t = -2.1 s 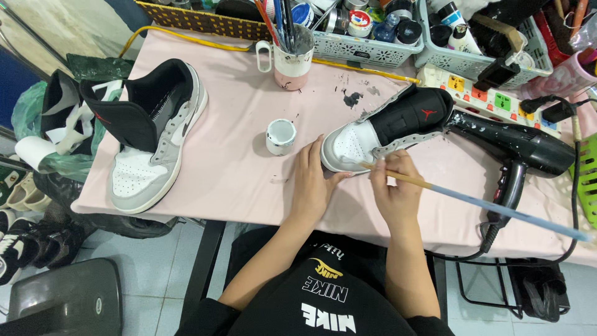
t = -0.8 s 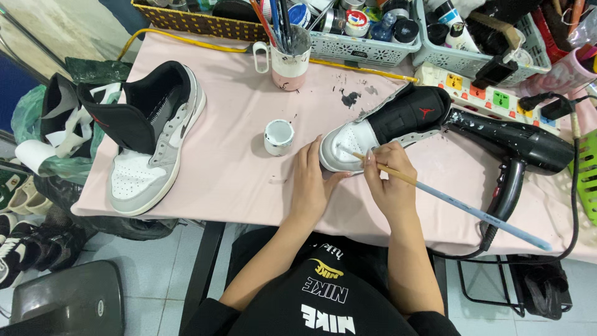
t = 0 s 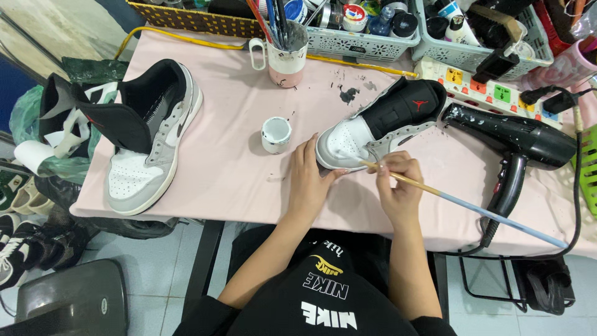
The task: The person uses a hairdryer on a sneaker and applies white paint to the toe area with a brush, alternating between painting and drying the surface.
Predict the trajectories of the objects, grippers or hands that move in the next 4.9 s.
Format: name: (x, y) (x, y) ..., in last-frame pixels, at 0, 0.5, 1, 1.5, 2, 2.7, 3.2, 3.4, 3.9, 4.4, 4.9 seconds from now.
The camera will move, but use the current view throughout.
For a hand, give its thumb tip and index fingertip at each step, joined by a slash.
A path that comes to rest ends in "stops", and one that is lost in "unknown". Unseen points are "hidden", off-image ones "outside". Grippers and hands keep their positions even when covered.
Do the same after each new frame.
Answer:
long paintbrush with blue and wooden handle: (453, 200) (452, 198) (468, 200) (459, 194) (479, 197) (459, 194) (467, 189) (475, 191) (440, 173) (432, 149) (437, 142)
right hand: (380, 164)/(391, 169) (379, 166)/(389, 171) (390, 160)/(399, 166) (384, 155)/(392, 163) (397, 158)/(403, 167) (385, 159)/(393, 168) (387, 155)/(396, 164) (393, 154)/(401, 164) (375, 144)/(384, 152) (366, 131)/(379, 141) (370, 122)/(385, 132)

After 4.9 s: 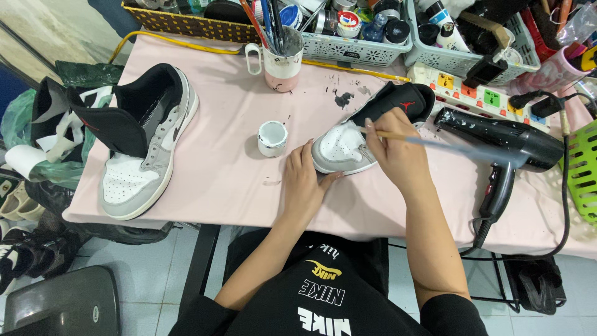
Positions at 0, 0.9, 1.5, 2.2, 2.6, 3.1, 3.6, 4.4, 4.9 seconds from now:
long paintbrush with blue and wooden handle: (431, 144) (401, 125) (425, 125) (493, 193) (453, 211) (402, 239) (447, 187) (452, 221) (446, 226)
small white paint jar: (272, 138) (272, 138) (272, 138) (272, 138) (280, 140) (318, 160) (321, 160) (277, 148) (277, 147)
left hand: (341, 176)/(309, 140) (339, 178)/(307, 142) (339, 177)/(307, 142) (288, 160)/(249, 131) (287, 157)/(270, 127) (321, 179)/(311, 140) (321, 179)/(310, 141) (292, 163)/(253, 130) (338, 178)/(295, 136)
right hand: (367, 126)/(381, 135) (360, 127)/(376, 133) (367, 127)/(383, 135) (459, 156)/(460, 162) (385, 170)/(393, 171) (341, 180)/(352, 180) (395, 163)/(400, 173) (393, 180)/(403, 182) (390, 180)/(400, 183)

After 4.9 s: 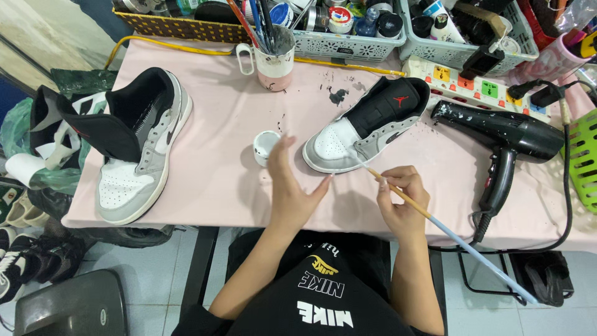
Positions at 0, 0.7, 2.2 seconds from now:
long paintbrush with blue and wooden handle: (438, 224) (444, 218) (446, 206)
left hand: (329, 179)/(283, 138) (339, 184)/(301, 141) (338, 185)/(302, 142)
right hand: (381, 179)/(391, 181) (380, 175)/(389, 176) (375, 172)/(382, 173)

